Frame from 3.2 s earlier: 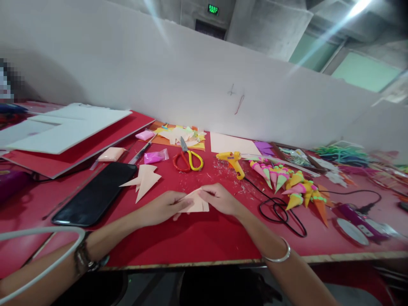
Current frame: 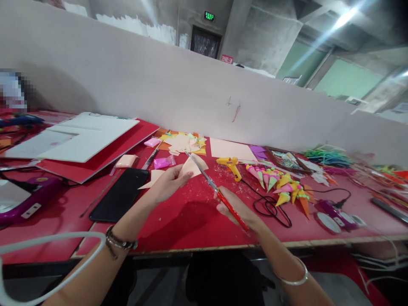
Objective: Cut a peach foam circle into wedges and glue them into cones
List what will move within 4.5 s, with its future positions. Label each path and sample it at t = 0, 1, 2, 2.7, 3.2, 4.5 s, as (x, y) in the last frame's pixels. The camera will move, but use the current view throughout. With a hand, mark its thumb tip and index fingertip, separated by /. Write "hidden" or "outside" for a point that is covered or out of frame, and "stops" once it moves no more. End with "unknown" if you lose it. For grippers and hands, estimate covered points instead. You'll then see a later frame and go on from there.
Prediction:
red and yellow scissors: (218, 193) (209, 202) (213, 198) (213, 198) (214, 198) (189, 168)
peach foam wedge: (192, 167) (182, 176) (174, 171) (167, 172) (155, 187) (168, 182)
left hand: (193, 174)/(185, 181) (190, 170)/(192, 179) (180, 167)/(179, 180) (168, 162)/(175, 172) (145, 159)/(155, 163) (171, 161)/(179, 164)
right hand: (215, 205)/(217, 201) (202, 212)/(214, 212) (197, 188)/(200, 179) (184, 157)/(183, 156) (203, 188)/(203, 186) (181, 192)/(179, 179)

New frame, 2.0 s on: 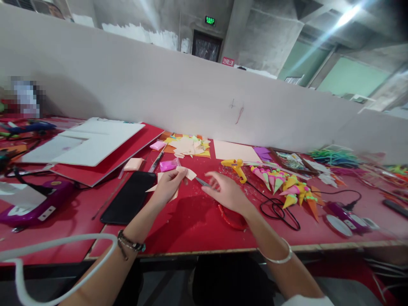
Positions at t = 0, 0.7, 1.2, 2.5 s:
red and yellow scissors: (223, 203) (223, 203) (222, 200) (197, 171)
peach foam wedge: (182, 174) (175, 175) (163, 190) (176, 184)
left hand: (188, 170)/(187, 183) (176, 165)/(183, 175) (154, 162)/(163, 166) (178, 164)/(186, 167)
right hand: (205, 190)/(207, 181) (190, 160)/(189, 158) (209, 191)/(209, 188) (190, 194)/(187, 182)

